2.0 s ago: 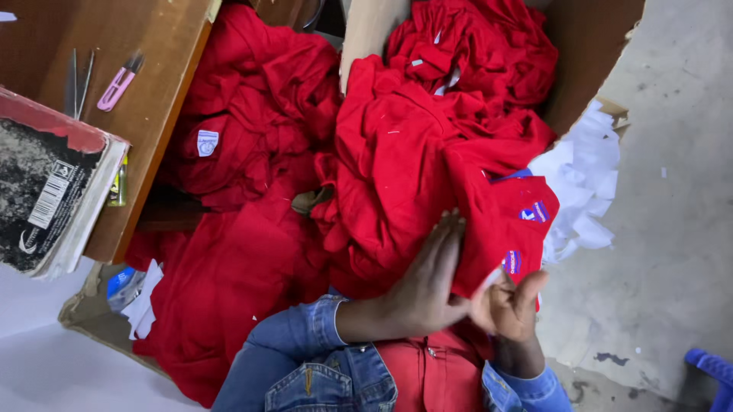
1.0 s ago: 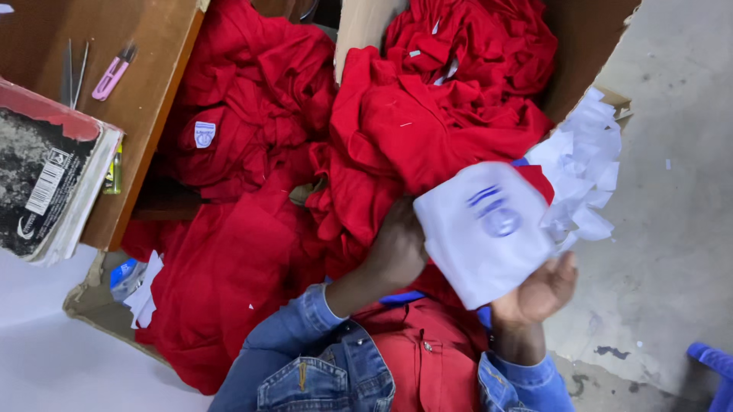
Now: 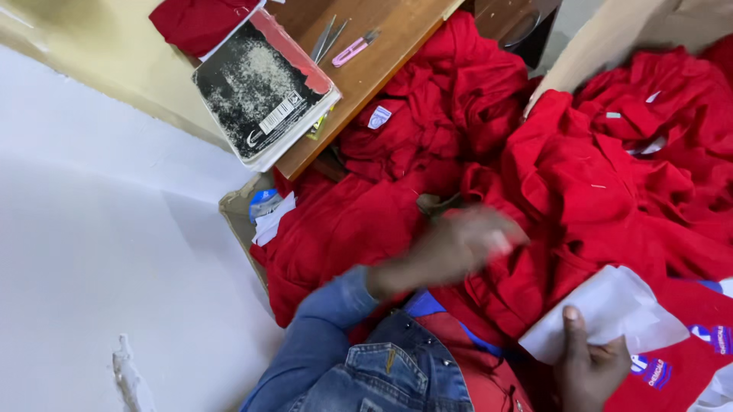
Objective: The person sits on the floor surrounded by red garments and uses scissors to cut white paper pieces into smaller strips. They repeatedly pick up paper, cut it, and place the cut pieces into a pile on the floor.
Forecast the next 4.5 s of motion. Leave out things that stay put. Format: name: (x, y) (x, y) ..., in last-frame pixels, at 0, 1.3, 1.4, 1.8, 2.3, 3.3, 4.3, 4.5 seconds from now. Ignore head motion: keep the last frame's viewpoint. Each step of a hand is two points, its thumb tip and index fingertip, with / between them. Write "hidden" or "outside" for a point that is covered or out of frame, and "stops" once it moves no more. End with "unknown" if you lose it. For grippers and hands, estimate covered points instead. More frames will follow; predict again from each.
large black-handled scissors: (325, 46) (299, 100) (298, 101) (293, 105) (257, 79) (590, 250) (521, 341) (491, 348)
worn black notebook: (263, 89) (263, 89) (263, 89) (263, 89) (298, 28) (355, 46) stops
red shirt with logo: (584, 217) (578, 205) (579, 205) (581, 207) (581, 206) (604, 236) (610, 239) (594, 245)
white backing paper: (607, 311) (594, 306) (595, 306) (596, 306) (600, 311) (675, 336) (693, 335) (695, 332)
left hand: (504, 240)/(520, 239) (298, 104)/(305, 95) (291, 98)/(294, 108) (294, 97)/(279, 97) (256, 94)/(221, 90) (586, 327)/(594, 321) (493, 367)/(483, 338) (443, 346)/(436, 344)
right hand: (575, 310)/(584, 314) (569, 304)/(575, 314) (570, 303)/(578, 305) (570, 302)/(579, 308) (569, 309)/(573, 340) (661, 322)/(645, 328) (689, 334)/(666, 329) (702, 326)/(676, 319)

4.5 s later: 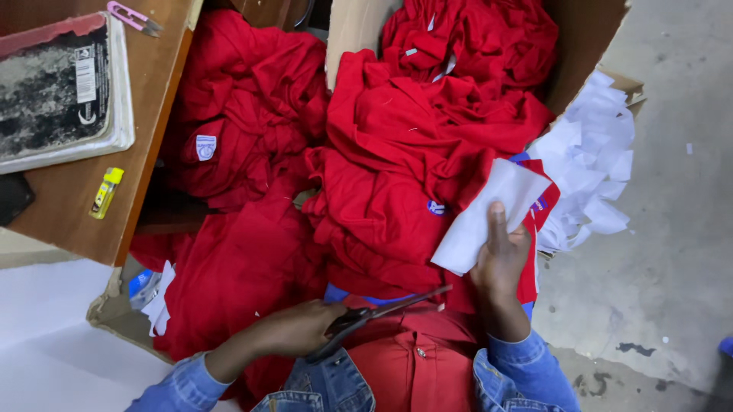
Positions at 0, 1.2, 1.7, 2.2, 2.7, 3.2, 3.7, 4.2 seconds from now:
large black-handled scissors: (376, 311) (416, 272) (424, 265) (421, 264) (425, 246) (471, 202) (451, 181) (298, 126)
red shirt with logo: (412, 177) (408, 172) (405, 168) (399, 168) (394, 161) (418, 153) (417, 133) (415, 184)
white backing paper: (490, 214) (476, 237) (482, 238) (469, 240) (449, 241) (496, 236) (441, 243) (450, 167)
left hand: (341, 334)/(335, 336) (393, 303)/(389, 306) (400, 303)/(388, 295) (397, 300)/(388, 283) (409, 292)/(401, 277) (461, 256)/(443, 225) (415, 220)/(426, 204) (357, 177)/(345, 166)
right hand: (499, 204)/(486, 207) (478, 238)/(499, 280) (482, 244)/(494, 287) (468, 245)/(491, 289) (442, 257)/(447, 280) (600, 179)/(599, 187) (518, 208)/(506, 198) (490, 195)/(486, 203)

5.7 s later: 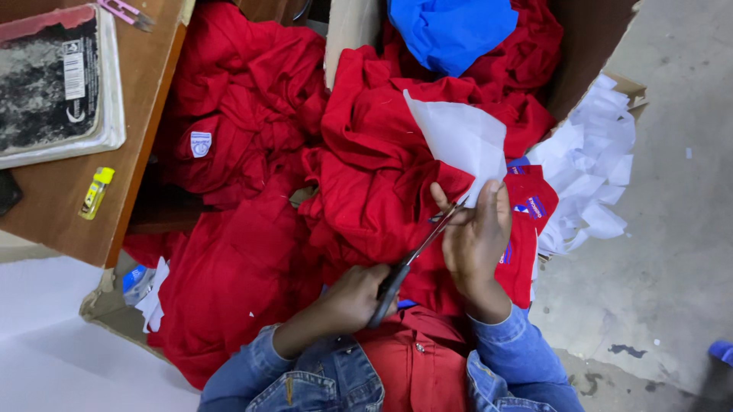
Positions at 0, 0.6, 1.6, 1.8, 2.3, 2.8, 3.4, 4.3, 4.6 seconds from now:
large black-handled scissors: (410, 259) (423, 250) (371, 270) (383, 279) (396, 283) (401, 276) (386, 267) (381, 262) (415, 111)
red shirt with logo: (395, 177) (379, 176) (398, 174) (395, 173) (397, 174) (398, 169) (399, 170) (399, 164) (399, 173)
white backing paper: (464, 140) (450, 173) (493, 204) (488, 219) (493, 230) (490, 245) (472, 278) (376, 276) (364, 292)
left hand: (397, 303)/(391, 292) (410, 288)/(398, 279) (335, 305)/(331, 283) (352, 323)/(352, 311) (367, 322)/(365, 306) (377, 313)/(360, 301) (350, 292)/(343, 287) (358, 309)/(351, 306) (423, 169)/(382, 132)
right hand: (495, 185)/(480, 166) (460, 225)/(451, 214) (497, 232)/(508, 211) (471, 257)/(485, 222) (482, 273)/(489, 230) (463, 282)/(485, 250) (427, 296)/(451, 232) (397, 300)/(398, 299) (397, 305)/(414, 314)

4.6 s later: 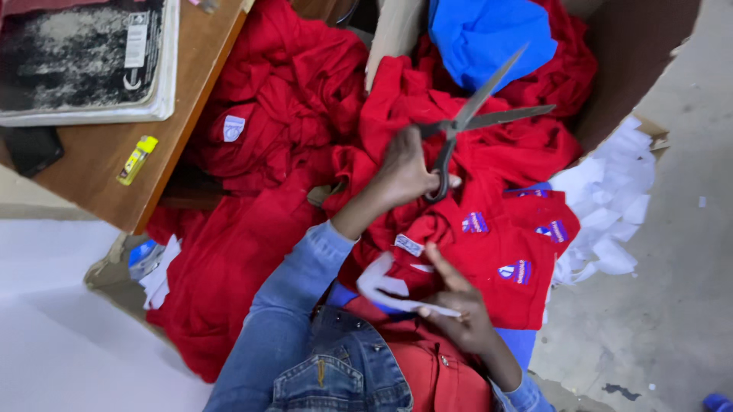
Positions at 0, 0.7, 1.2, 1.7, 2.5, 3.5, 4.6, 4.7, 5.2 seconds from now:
large black-handled scissors: (456, 126) (303, 186) outside (104, 228) (450, 202) (400, 224) (391, 205) (397, 204) (362, 139)
red shirt with logo: (429, 183) (382, 196) (187, 266) (234, 276) stops
red shirt with logo: (513, 263) (513, 263) (513, 263) (513, 263) (513, 263) (445, 214) (439, 198) (439, 190) (459, 168)
white backing paper: (392, 292) (375, 323) (521, 228) (513, 260) hidden hidden hidden hidden hidden
white backing paper: hidden hidden hidden hidden hidden (433, 310) (454, 222) (480, 232) (437, 237)
left hand: (456, 181)/(419, 141) (325, 232)/(302, 212) (54, 266)/(66, 261) (159, 230)/(187, 224) (452, 247)/(445, 238) (430, 319)/(444, 259) (439, 245)/(402, 215) (441, 241)/(410, 211) (395, 184)/(391, 170)
right hand: (423, 309)/(437, 321) (389, 284)/(406, 293) (537, 240)/(540, 235) (553, 272)/(561, 216) (573, 210)/(553, 215) (439, 254)/(428, 228) (483, 237)/(465, 243) (508, 233)/(494, 224) (472, 227)/(471, 222)

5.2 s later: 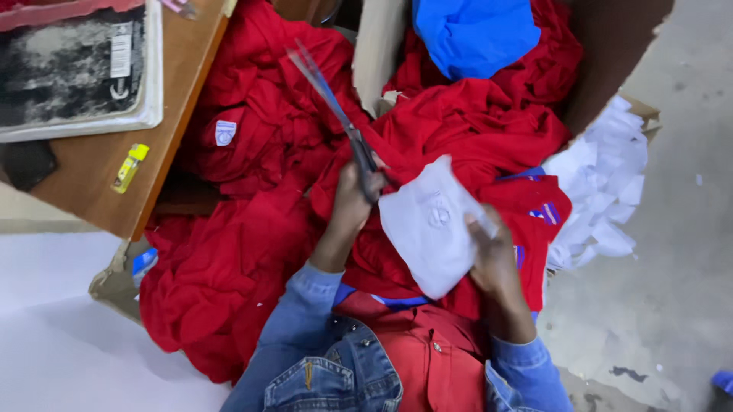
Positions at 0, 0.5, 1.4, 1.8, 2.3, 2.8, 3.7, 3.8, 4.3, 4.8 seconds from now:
large black-handled scissors: (353, 134) (400, 145) (443, 133) (377, 292) (369, 294) (370, 299) (367, 300) (369, 303) (388, 282) (405, 275)
red shirt with logo: (447, 154) (437, 151) (435, 169) (427, 169) stops
white backing paper: (433, 227) (456, 201) (466, 217) (485, 214) (492, 223) (491, 230) (478, 226) (484, 229) (465, 231) (460, 244)
left hand: (389, 177)/(384, 163) (412, 189)/(401, 174) (464, 167)/(445, 139) (347, 321)/(344, 317) (339, 327)/(331, 314) (333, 334)/(331, 328) (333, 339)/(324, 333) (330, 342)/(320, 335) (354, 318)/(343, 317) (378, 309)/(369, 294)
right hand: (466, 214)/(465, 210) (391, 234)/(436, 213) (468, 214)/(464, 216) (497, 203)/(490, 194) (489, 230)/(487, 212) (486, 229)/(480, 218) (485, 222)/(473, 208) (493, 223)/(480, 202) (462, 232)/(447, 223) (454, 263)/(470, 286)

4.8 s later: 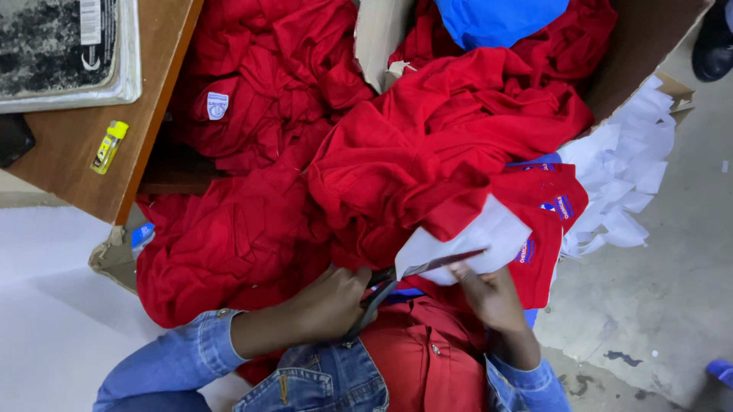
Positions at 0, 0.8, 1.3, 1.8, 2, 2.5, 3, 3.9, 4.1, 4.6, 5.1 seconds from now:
large black-handled scissors: (403, 272) (416, 235) (444, 149) (425, 132) (393, 130) (357, 136) (399, 159) (369, 157) (386, 163) (393, 156) (422, 159)
red shirt with logo: (429, 160) (430, 153) (451, 148) (455, 132) (447, 125) (452, 140) (449, 144) (463, 134) (465, 128) (465, 131) (474, 132)
white backing paper: (464, 243) (433, 223) (455, 179) (455, 184) (445, 176) (447, 198) (586, 137) (427, 176) (434, 177) (437, 163) (443, 171)
left hand: (373, 307)/(365, 291) (392, 265)/(376, 258) (439, 185)/(426, 150) (428, 177)/(428, 149) (405, 173)/(403, 144) (380, 180)/(372, 161) (427, 218)/(430, 201) (394, 209)/(394, 192) (435, 219)/(425, 185) (414, 217)/(411, 184) (433, 207)/(426, 176)
right hand: (456, 263)/(471, 288) (429, 268)/(432, 235) (607, 181)/(606, 189) (501, 157)/(488, 148) (502, 162)/(486, 154) (498, 167)/(483, 164) (704, 175)/(668, 194) (421, 235)/(427, 219) (455, 221)/(444, 221) (426, 241)/(436, 238) (432, 247)/(458, 226)

